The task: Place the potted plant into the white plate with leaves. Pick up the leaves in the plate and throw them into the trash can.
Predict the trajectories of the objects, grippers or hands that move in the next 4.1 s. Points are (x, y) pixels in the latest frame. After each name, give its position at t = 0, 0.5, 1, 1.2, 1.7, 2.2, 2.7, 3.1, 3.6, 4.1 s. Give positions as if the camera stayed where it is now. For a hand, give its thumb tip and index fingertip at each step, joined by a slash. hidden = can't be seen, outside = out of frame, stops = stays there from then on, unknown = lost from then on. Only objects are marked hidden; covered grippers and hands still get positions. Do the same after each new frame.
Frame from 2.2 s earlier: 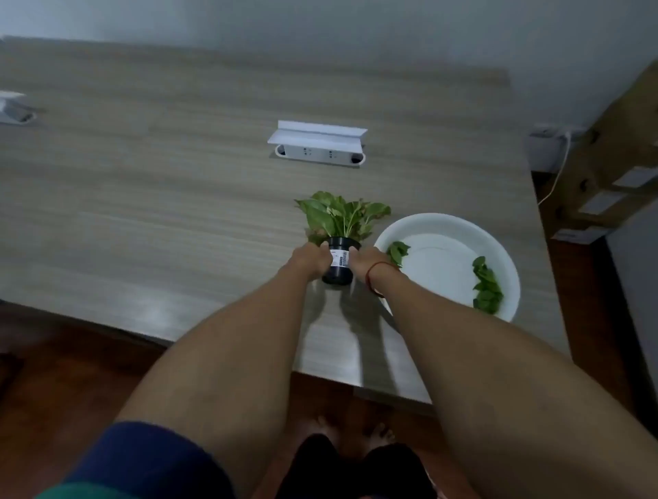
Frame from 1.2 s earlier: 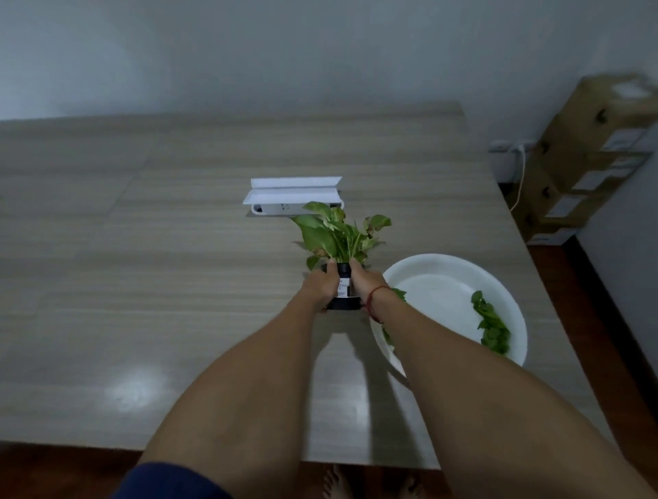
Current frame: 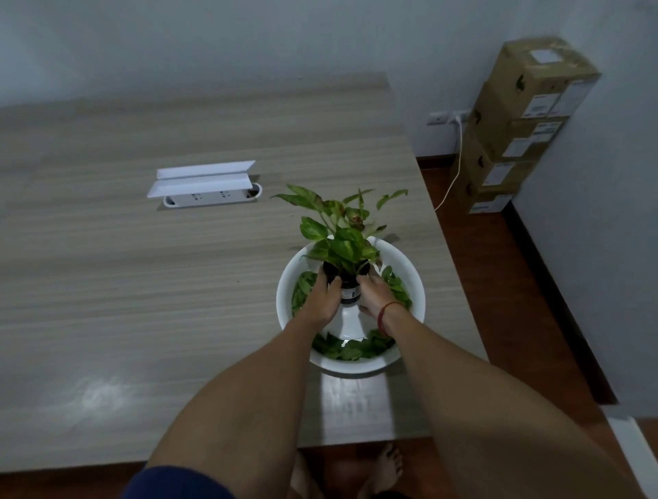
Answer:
leafy plant in black pot: (347, 255) (350, 263) (350, 267) stops
bunch of loose green leaves: (352, 349) (352, 349) (352, 349) (352, 349) (352, 349) (352, 349) (353, 347) (352, 345) (357, 342) (354, 332)
left hand: (338, 276)/(333, 259) (343, 287)/(329, 265) (345, 290)/(335, 278) (348, 295)/(335, 285) (347, 300)/(327, 287) (340, 332)/(325, 329) (345, 346)/(326, 326) (325, 342)/(329, 333) (341, 347)/(346, 341) (332, 333)/(337, 335)
right hand: (359, 279)/(354, 266) (362, 287)/(360, 274) (363, 290)/(360, 281) (365, 290)/(362, 281) (365, 293)/(366, 284) (370, 339)/(376, 332) (361, 348)/(374, 328) (372, 337)/(367, 333) (370, 341)/(366, 338) (379, 328)/(368, 330)

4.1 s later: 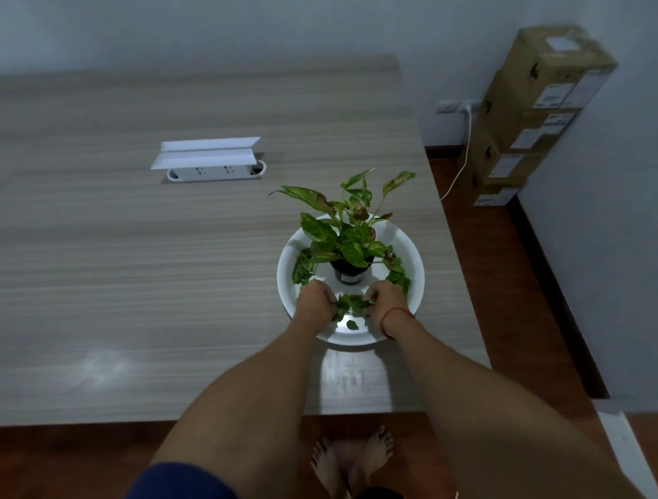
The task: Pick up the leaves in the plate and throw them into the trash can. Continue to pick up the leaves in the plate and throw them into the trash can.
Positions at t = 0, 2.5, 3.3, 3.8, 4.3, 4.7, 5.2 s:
bunch of loose green leaves: (352, 306) hidden (436, 367) (436, 367) (436, 367) hidden hidden

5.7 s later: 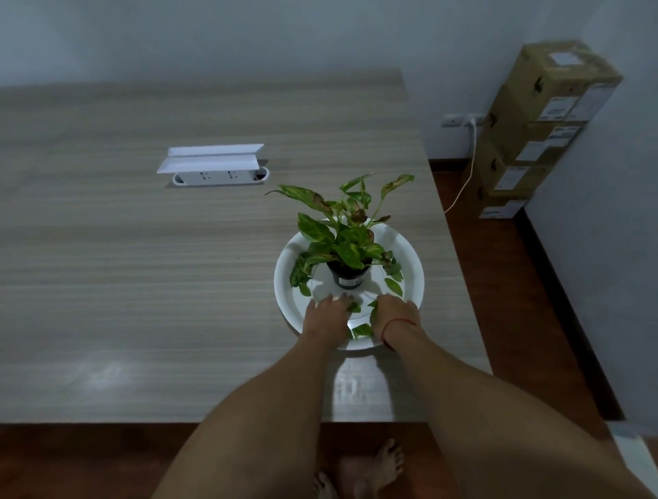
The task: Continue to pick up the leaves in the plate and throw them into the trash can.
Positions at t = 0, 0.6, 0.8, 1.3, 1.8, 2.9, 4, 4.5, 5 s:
bunch of loose green leaves: (364, 324) (348, 325) (347, 325) (349, 325) (348, 326) (348, 325) (347, 319) (347, 328) (350, 330)
left hand: (342, 318)/(351, 296) (320, 319)/(321, 289) (321, 321)/(320, 311) (341, 332)/(338, 313) (337, 330)/(340, 321) (344, 335)/(335, 313) (331, 314)/(335, 318) (332, 323)/(329, 320) (340, 334)/(340, 321)
right hand: (379, 315)/(378, 305) (378, 316)/(375, 311) (374, 323)/(373, 309) (355, 325)/(363, 312) (358, 330)/(355, 319) (357, 331)/(356, 319) (362, 312)/(356, 309) (363, 326)/(361, 321) (365, 329)/(361, 319)

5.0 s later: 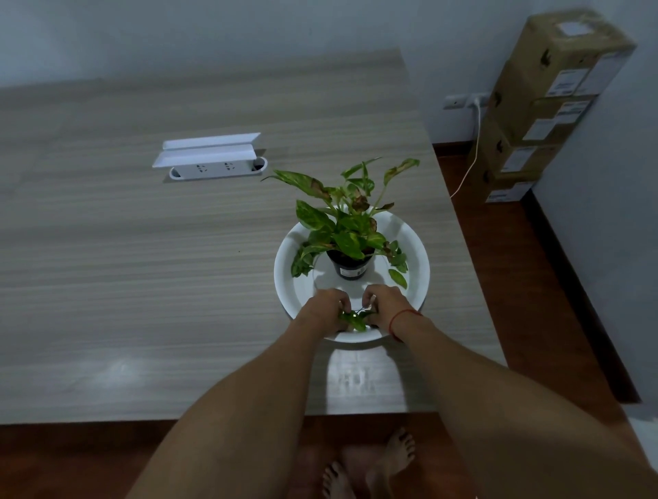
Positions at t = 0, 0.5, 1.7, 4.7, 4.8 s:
bunch of loose green leaves: (356, 320) (356, 315) (476, 294) (452, 368) (452, 368)
left hand: (345, 324)/(345, 311) (344, 314)/(342, 316) (479, 300)/(477, 300) (563, 225)/(533, 218) (571, 203)/(535, 197)
right hand: (371, 319)/(366, 309) (374, 315)/(370, 312) (500, 296)/(507, 292) (587, 230)/(577, 234) (605, 206)/(591, 214)

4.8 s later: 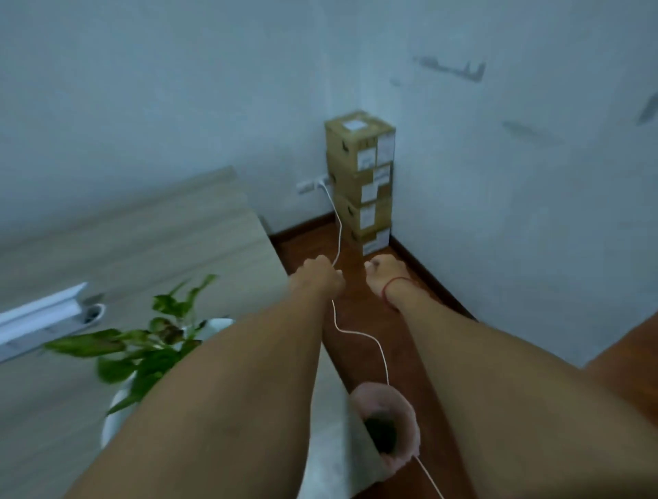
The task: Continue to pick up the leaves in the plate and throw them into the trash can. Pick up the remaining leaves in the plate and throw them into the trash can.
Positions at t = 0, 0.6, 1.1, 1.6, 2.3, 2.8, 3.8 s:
bunch of loose green leaves: (144, 408) (144, 408) (144, 408) (144, 408) (144, 408) (144, 408) (169, 450)
left hand: (341, 269)/(323, 270) (242, 361)/(222, 366) (179, 443)/(169, 439) (173, 424)/(153, 397) (172, 449)/(168, 437) (174, 417)/(159, 395) (192, 441)/(174, 393)
right hand: (368, 262)/(369, 267) (279, 348)/(282, 346) (225, 415)/(228, 402) (225, 405)/(233, 370) (235, 427)/(237, 403) (221, 398)/(236, 365) (225, 386)/(234, 359)

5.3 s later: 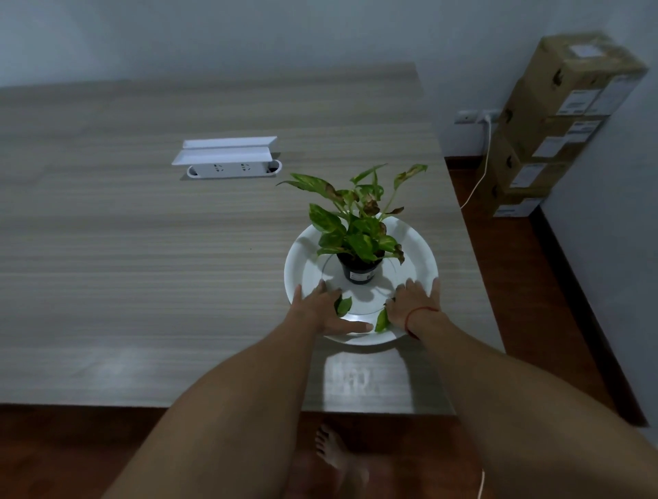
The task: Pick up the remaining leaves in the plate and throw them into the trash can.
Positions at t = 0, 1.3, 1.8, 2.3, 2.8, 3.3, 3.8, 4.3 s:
bunch of loose green leaves: (358, 312) (359, 321) (360, 322) (361, 324) (356, 323) (353, 329) (352, 298) (381, 302)
left hand: (370, 324)/(343, 286) (366, 329)/(347, 317) (348, 328)/(351, 307) (340, 319)/(352, 305) (343, 335)/(351, 313) (344, 328)/(347, 323) (336, 298)/(335, 294) (373, 310)/(368, 309)
right hand: (390, 296)/(400, 294) (386, 326)/(379, 330) (384, 322)/(372, 313) (380, 317)/(377, 303) (366, 337)/(364, 318) (368, 329)/(361, 327) (381, 302)/(371, 302) (404, 309)/(403, 304)

